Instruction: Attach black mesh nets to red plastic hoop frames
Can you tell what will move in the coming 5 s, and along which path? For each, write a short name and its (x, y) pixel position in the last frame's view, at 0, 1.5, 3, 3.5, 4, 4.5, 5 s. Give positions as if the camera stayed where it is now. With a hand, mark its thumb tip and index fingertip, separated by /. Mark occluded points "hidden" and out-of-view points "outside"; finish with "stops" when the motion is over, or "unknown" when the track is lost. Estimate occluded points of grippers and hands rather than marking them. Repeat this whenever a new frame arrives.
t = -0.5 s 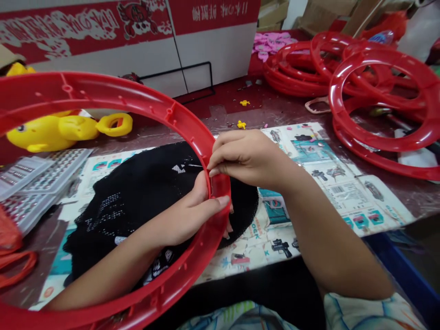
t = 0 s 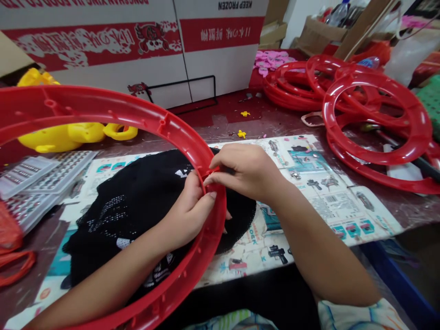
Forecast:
red plastic hoop frame: (165, 125) (175, 123) (174, 134) (173, 129) (173, 141) (172, 136) (169, 139)
left hand: (222, 189)/(213, 175) (223, 207)/(223, 185) (226, 203)/(226, 191) (230, 205)/(224, 192) (223, 196)/(213, 182) (228, 207)/(226, 194) (233, 212)/(226, 196)
right hand: (206, 174)/(210, 176) (217, 169)/(217, 176) (220, 164)/(215, 175) (218, 168)/(214, 178) (207, 168)/(224, 169) (217, 168)/(214, 176) (213, 170)/(213, 177)

